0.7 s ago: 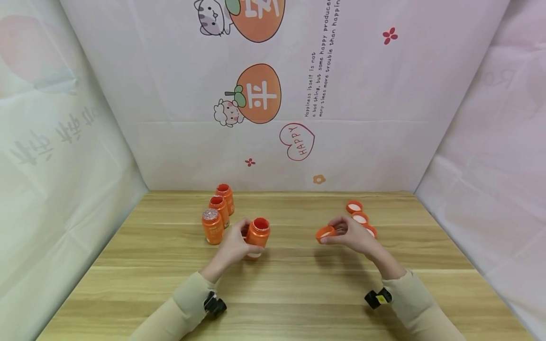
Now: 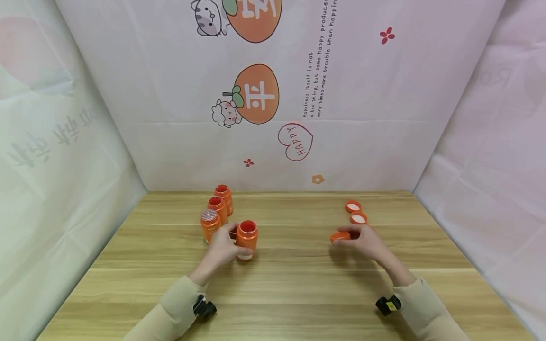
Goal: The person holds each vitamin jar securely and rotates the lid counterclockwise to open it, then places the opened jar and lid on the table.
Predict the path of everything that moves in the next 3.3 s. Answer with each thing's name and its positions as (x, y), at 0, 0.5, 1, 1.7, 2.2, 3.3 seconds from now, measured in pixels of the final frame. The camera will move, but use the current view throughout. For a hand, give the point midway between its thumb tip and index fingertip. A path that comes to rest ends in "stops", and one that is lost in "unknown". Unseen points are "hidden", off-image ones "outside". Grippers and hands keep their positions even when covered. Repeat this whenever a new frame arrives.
orange vitamin jar: (247, 240) (239, 243) (231, 245) (217, 246) (211, 245) (205, 243)
orange jar lid: (340, 238) (352, 244) (362, 248) (371, 248) stops
left hand: (254, 239) (246, 241) (238, 244) (224, 246) (216, 247) (210, 245)
right hand: (342, 235) (353, 242) (366, 246) (375, 246) (378, 247) (379, 248)

